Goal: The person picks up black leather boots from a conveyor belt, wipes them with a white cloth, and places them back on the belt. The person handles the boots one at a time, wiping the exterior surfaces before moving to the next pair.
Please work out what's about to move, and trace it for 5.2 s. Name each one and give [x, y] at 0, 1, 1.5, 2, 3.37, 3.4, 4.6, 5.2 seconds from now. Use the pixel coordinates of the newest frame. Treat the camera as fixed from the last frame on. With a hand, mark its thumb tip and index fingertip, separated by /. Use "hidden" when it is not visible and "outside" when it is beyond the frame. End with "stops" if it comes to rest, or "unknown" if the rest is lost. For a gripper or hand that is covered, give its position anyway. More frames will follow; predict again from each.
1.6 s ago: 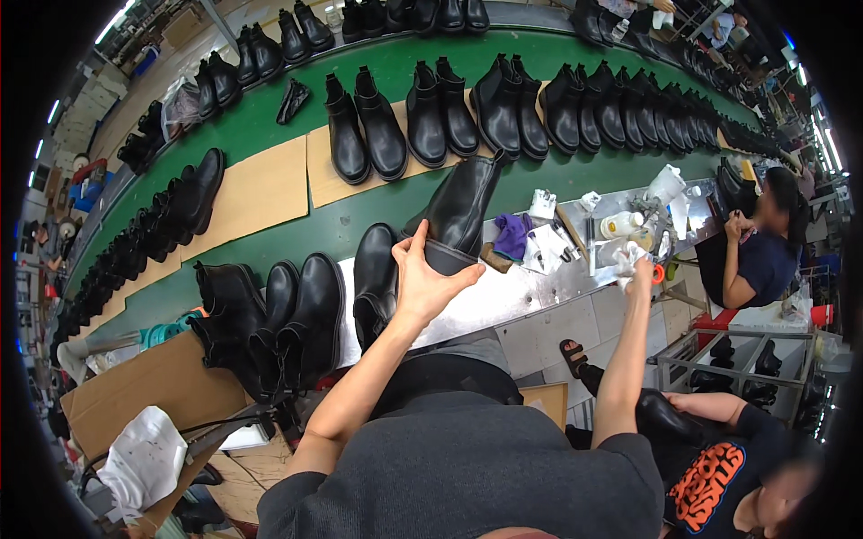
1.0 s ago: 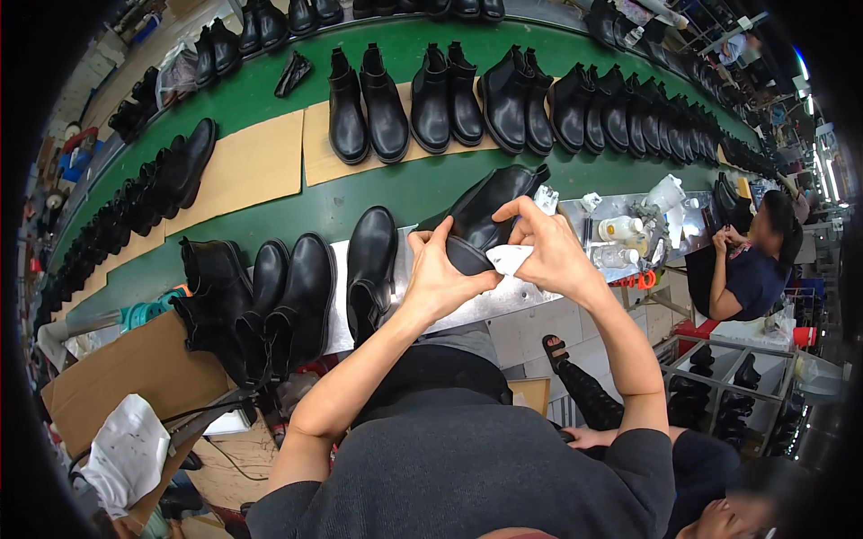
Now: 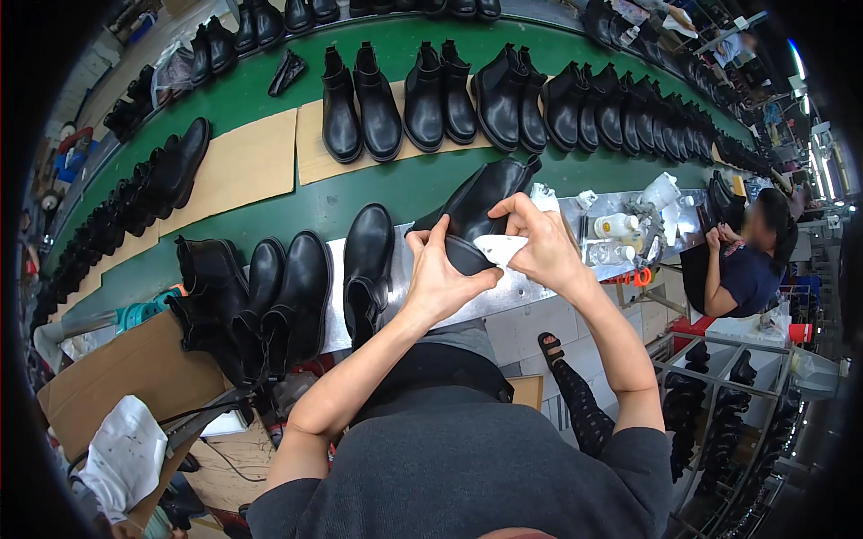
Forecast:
black leather ankle boot: [477, 213] [429, 245] [419, 249] stops
black leather ankle boot: [367, 272] [367, 272] [367, 270] [363, 218] [383, 253] [385, 252] [402, 258] [403, 255]
stained white cloth: [500, 249] [455, 312] [622, 266] [615, 270] [383, 283] [384, 280] [413, 284] [415, 280]
left hand: [494, 279]/[439, 221] [441, 316]/[414, 273] [380, 329]/[347, 303] [391, 267]/[331, 246] [406, 300]/[377, 241] [406, 300]/[377, 241] [401, 307]/[390, 246] [401, 301]/[394, 235]
right hand: [500, 247]/[498, 212] [457, 312]/[434, 299] [632, 245]/[626, 241] [636, 249]/[626, 245] [424, 267]/[426, 258] [422, 264]/[425, 256] [432, 279]/[432, 268] [432, 270]/[436, 262]

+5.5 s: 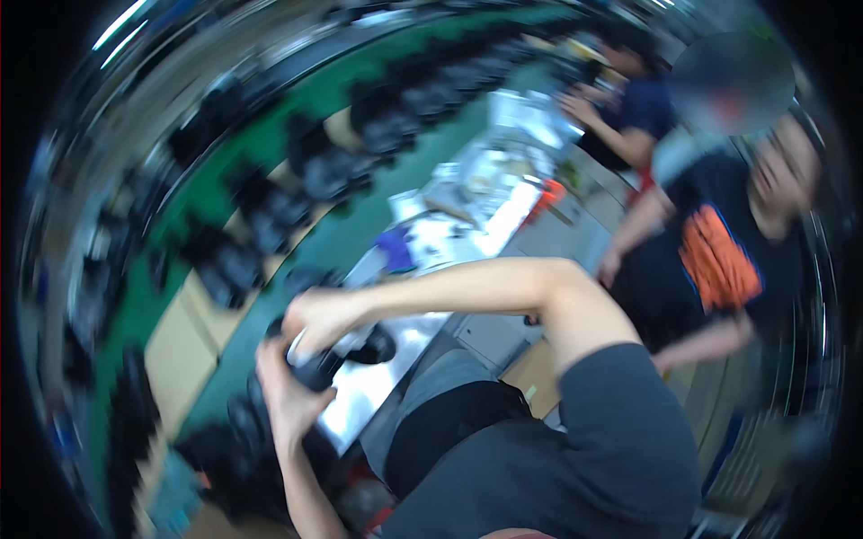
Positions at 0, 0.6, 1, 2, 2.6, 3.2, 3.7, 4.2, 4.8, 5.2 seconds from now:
black leather ankle boot: [313, 357] [295, 358] [314, 357] [329, 354] [328, 354] [313, 372] stops
stained white cloth: [299, 350] [323, 345] [332, 348] [357, 344] [346, 346] [401, 309] [401, 309] [401, 309] [413, 291] [424, 275]
white cloth: [438, 243] [438, 243] [438, 243] [438, 243] [438, 243] [438, 243] [445, 252] [442, 234] [456, 224] [506, 191]
left hand: [328, 386]/[292, 343] [322, 399]/[283, 343] [331, 398]/[299, 349] [338, 408]/[301, 356] [337, 406]/[298, 357] [361, 457]/[338, 448] unknown
right hand: [308, 352]/[308, 342] [288, 363]/[303, 348] [314, 358]/[319, 351] [324, 365]/[335, 357] [325, 351]/[328, 346] [423, 234]/[425, 213] [446, 229]/[449, 230] [444, 207]/[444, 209] [488, 223]/[467, 221] [507, 164]/[508, 160]

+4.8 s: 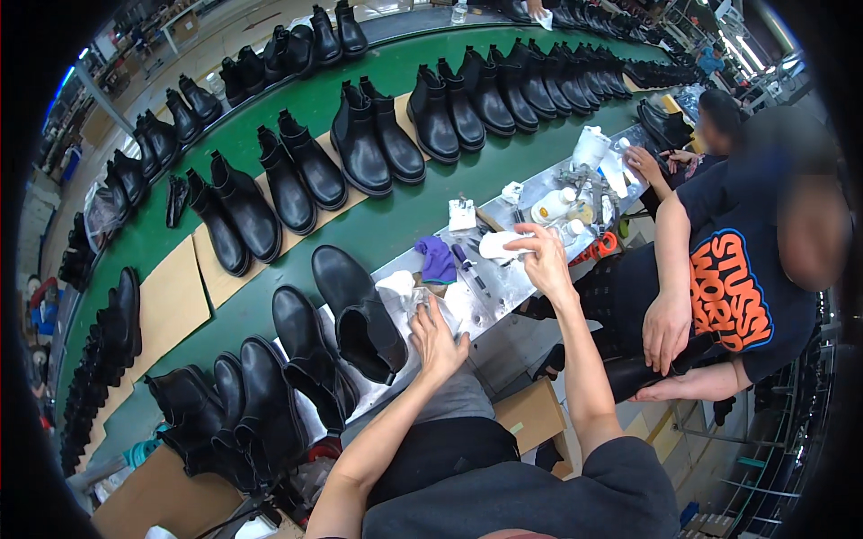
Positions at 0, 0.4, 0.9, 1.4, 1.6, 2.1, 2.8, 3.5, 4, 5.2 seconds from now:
black leather ankle boot: [359, 313] [359, 313] [359, 313] [359, 313] [359, 313] [359, 313] [359, 313] [359, 313] [359, 271] [351, 271]
black leather ankle boot: [313, 357] [313, 357] [313, 357] [300, 333] [290, 299] [278, 297] [288, 302] [297, 354] stops
stained white cloth: [438, 302] [456, 288] [415, 323] stops
white cloth: [502, 244] [558, 220] [526, 226] [530, 183] [376, 327] [339, 345] [319, 346] [423, 386] [416, 251] [380, 308]
left hand: [464, 337]/[427, 298] [476, 337]/[457, 298] [364, 436]/[324, 431] [346, 373]/[287, 366] [333, 344]/[266, 344] [337, 348]/[245, 337] [337, 353]/[256, 338] [347, 420]/[289, 419] [391, 330]/[333, 299] [383, 344]/[347, 312]
right hand: [535, 253]/[514, 244] [566, 192]/[568, 188] [520, 223]/[535, 206] [525, 173]/[523, 161] [362, 335]/[341, 277] [315, 340]/[310, 312] [313, 332]/[318, 301] [424, 378]/[412, 375] [402, 235]/[381, 228] [368, 301]/[376, 282]

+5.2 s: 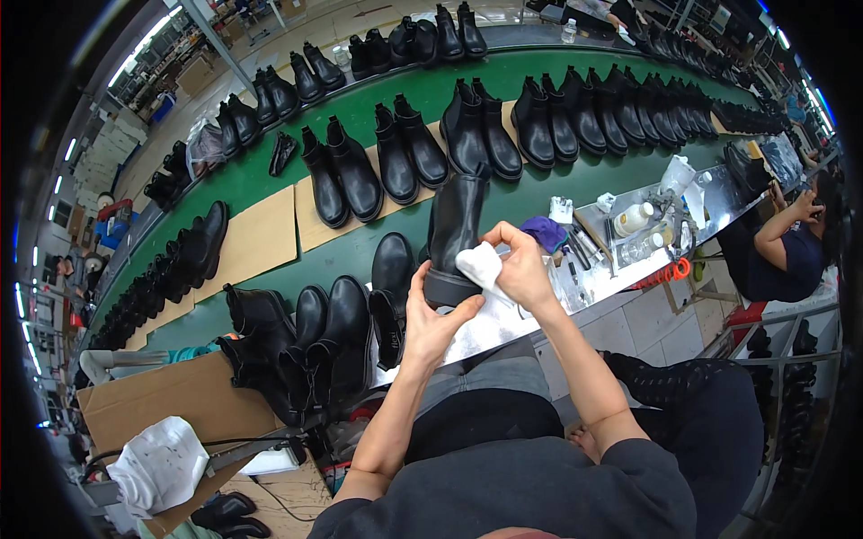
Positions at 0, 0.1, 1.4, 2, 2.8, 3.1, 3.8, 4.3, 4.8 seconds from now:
black leather ankle boot: [456, 236] [446, 237] [406, 291] [302, 318] [447, 292] [447, 292] [449, 293] [496, 308] [524, 293]
black leather ankle boot: [390, 294] [390, 294] [377, 254] [363, 279] [405, 315] [407, 315] [388, 319] [383, 337] [388, 329]
stained white cloth: [506, 307] [506, 307] [506, 307] [501, 249] [517, 349] [547, 334] hidden hidden hidden
white cloth: [480, 265] [487, 271] [581, 236] [593, 242] stops
left hand: [474, 298]/[448, 266] [461, 294]/[446, 270] [372, 309]/[372, 297] [344, 335]/[341, 318] [382, 274]/[366, 271] [423, 276]/[371, 264] [383, 281]/[358, 262] [367, 281]/[377, 273] [387, 266]/[385, 245]
right hand: [471, 258]/[480, 245] [467, 268]/[469, 247] [567, 231]/[585, 210] [488, 267]/[492, 246] [528, 356]/[539, 325] [563, 339]/[566, 328] [426, 269]/[468, 230] [471, 264]/[449, 264] [486, 254]/[472, 253]

